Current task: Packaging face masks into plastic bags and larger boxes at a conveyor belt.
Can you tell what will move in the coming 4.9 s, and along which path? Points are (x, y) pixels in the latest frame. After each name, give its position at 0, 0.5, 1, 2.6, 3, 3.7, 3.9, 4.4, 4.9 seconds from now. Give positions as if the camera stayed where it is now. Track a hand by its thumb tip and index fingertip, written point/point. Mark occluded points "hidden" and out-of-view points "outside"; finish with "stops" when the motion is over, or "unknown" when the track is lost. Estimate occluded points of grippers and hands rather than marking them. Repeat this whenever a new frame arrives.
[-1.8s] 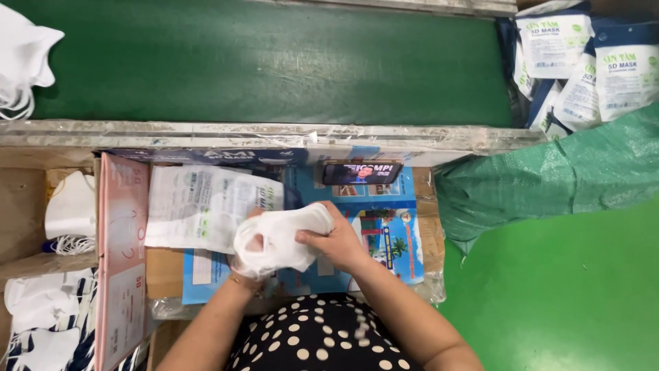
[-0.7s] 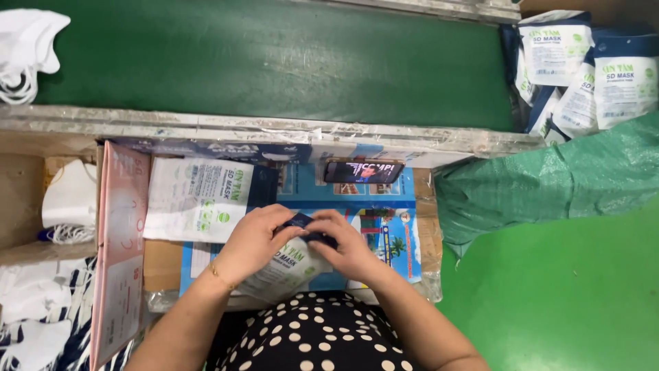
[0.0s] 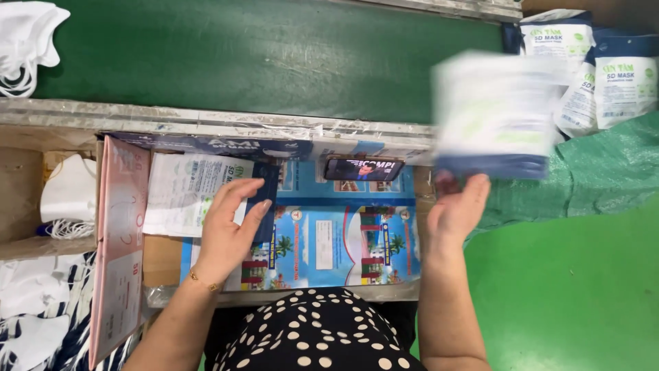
white and navy mask bag: (494, 115) hidden hidden hidden hidden hidden hidden hidden (599, 39)
stack of white masks: (28, 36) (28, 36) (28, 36) (28, 36) (28, 36) (28, 36) (28, 36) (148, 11) (258, 208)
left hand: (267, 207)/(261, 185) (265, 282)/(266, 272) outside (76, 238)/(59, 212) (58, 265)/(39, 243) outside (100, 95)/(35, 33) (127, 36)/(119, 13) (246, 217)/(246, 195)
right hand: (484, 177)/(471, 168) (320, 228)/(320, 221) (346, 189)/(345, 190) (369, 185)/(369, 184) (343, 197)/(336, 199) (296, 219)/(296, 210) (293, 219)/(295, 213) (291, 220)/(293, 213) (286, 222)/(283, 195)

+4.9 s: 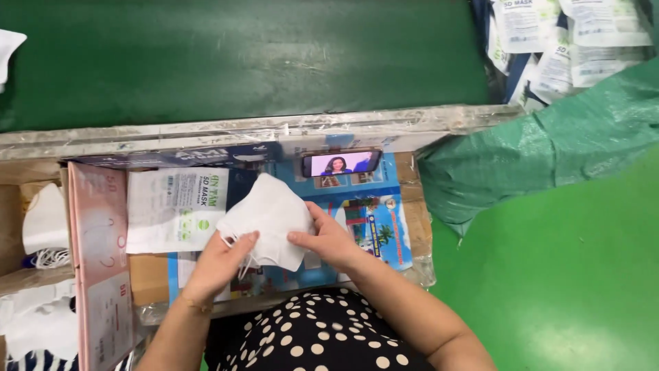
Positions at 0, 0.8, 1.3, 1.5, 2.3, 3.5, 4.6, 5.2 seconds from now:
stack of white masks: (268, 224) (293, 225) (388, 275) (329, 215) (305, 221) hidden hidden hidden
white and navy mask bag: (185, 210) (185, 210) (185, 210) (195, 210) (232, 223) (266, 269) (543, 64) (543, 64)
stack of white masks: (8, 49) (8, 49) (8, 49) (8, 49) (8, 49) (8, 49) (185, 93) (246, 173)
left hand: (257, 234)/(254, 212) (284, 250)/(290, 202) (245, 218)/(239, 200) (247, 220)/(240, 205) (280, 235)/(274, 235) (276, 244)/(274, 241) (174, 121)/(176, 116) (241, 201)/(248, 184)
right hand: (296, 234)/(291, 207) (291, 257)/(297, 208) (355, 233)/(346, 227) (343, 213)/(342, 205) (298, 230)/(297, 220) (297, 250)/(298, 247) (332, 206)/(330, 181) (297, 246)/(302, 211)

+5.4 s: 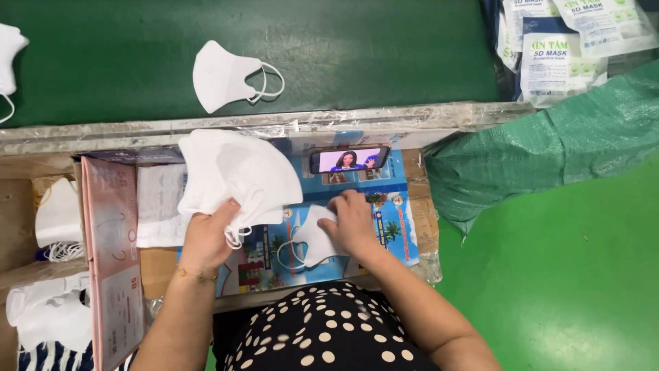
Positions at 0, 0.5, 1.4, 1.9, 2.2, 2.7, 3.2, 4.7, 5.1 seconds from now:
stack of white masks: (239, 177) (285, 225) (299, 224) (460, 298) (337, 232) (323, 230) (313, 223) (294, 235) (299, 229)
single white mask: (223, 77) (223, 77) (223, 77) (223, 77) (220, 60) (292, 173) hidden hidden hidden
white and navy mask bag: (165, 206) (165, 206) (165, 206) (165, 206) (165, 206) (165, 206) (165, 206) (237, 207) (199, 238)
left hand: (234, 204)/(239, 187) (274, 241)/(283, 235) (286, 237)/(298, 197) (261, 110)/(247, 79) (241, 81)/(240, 77) (265, 181)/(270, 172) (299, 245)/(304, 194) (294, 238)/(286, 230) (283, 233)/(281, 228)
right hand: (319, 223)/(330, 204) (304, 212)/(321, 173) (301, 245)/(309, 210) (361, 255)/(345, 243) (361, 240)/(346, 222) (337, 232)/(331, 188) (316, 244)/(322, 211) (302, 235)/(307, 216) (304, 244)/(299, 236)

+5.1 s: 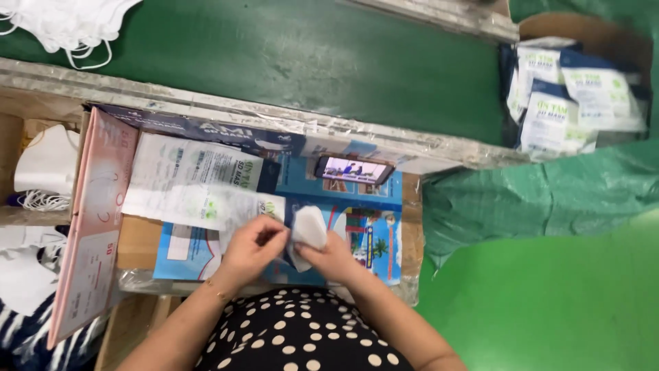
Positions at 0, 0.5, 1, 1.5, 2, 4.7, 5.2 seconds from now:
white and navy mask bag: (242, 216) (252, 255) (226, 261) (212, 255) (556, 97) hidden hidden
left hand: (284, 234)/(282, 228) (275, 225)/(275, 227) (287, 249)/(286, 241) (287, 239)/(280, 235) (282, 231)/(281, 212) (279, 269)/(284, 260) (281, 244)/(281, 235)
right hand: (298, 249)/(294, 240) (298, 266)/(294, 247) (303, 252)/(302, 234) (307, 249)/(310, 244) (422, 208)/(419, 198) (508, 185)/(513, 174) (459, 224)/(459, 207)

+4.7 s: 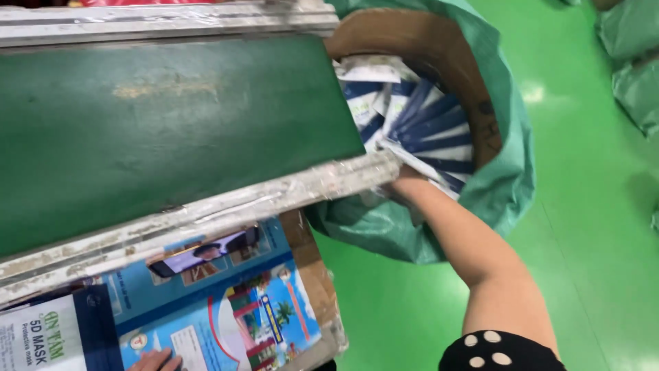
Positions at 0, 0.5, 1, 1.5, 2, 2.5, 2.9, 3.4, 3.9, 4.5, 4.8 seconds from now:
stack of white masks: outside outside outside outside outside outside outside outside outside outside (200, 339)
white and navy mask bag: (57, 335) (57, 335) (57, 335) (57, 335) (57, 335) (57, 335) (57, 335) (57, 335) (57, 335) (57, 335) outside
left hand: (178, 363)/(181, 349) (152, 350)/(146, 342) (162, 366)/(153, 353) outside outside outside/(22, 356) outside/(133, 343) outside/(164, 370) outside/(200, 369) (109, 336)/(96, 325) (92, 330)/(80, 325)
right hand: (372, 175)/(375, 161) (335, 242)/(330, 221) (221, 328)/(215, 318) (219, 327)/(216, 313) (208, 324)/(200, 305) (174, 359)/(170, 328) outside/(153, 347) outside outside (231, 364)/(241, 355) (228, 326)/(230, 319)

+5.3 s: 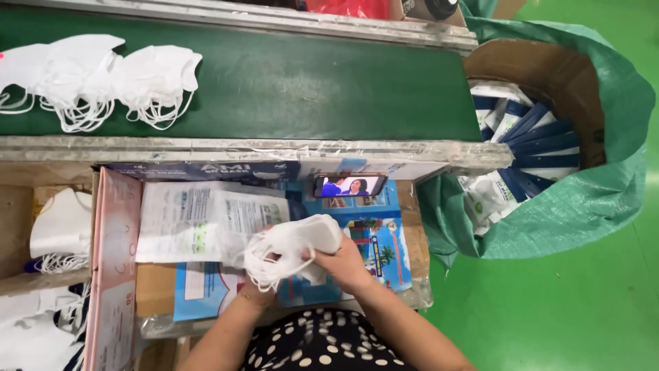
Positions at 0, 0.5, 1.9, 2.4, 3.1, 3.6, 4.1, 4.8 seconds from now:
stack of white masks: (297, 245) (317, 236) hidden hidden hidden hidden hidden hidden
white and navy mask bag: (242, 218) (282, 237) (480, 105) (479, 118) stops
white and navy mask bag: hidden (224, 205) (262, 219) (174, 202) (186, 216) (186, 216) (186, 216) (182, 223)
stack of white masks: (157, 76) (157, 76) (157, 76) (157, 76) (157, 76) (229, 76) (301, 228) (326, 233)
left hand: (292, 239)/(287, 230) (296, 232)/(288, 222) (312, 249)/(306, 217) (225, 242)/(232, 218) (208, 179)/(181, 144) (222, 101)/(222, 80) (283, 254)/(282, 200) (239, 231)/(233, 211)
right hand: (306, 255)/(309, 231) (309, 258)/(303, 245) (416, 208)/(381, 194) unknown

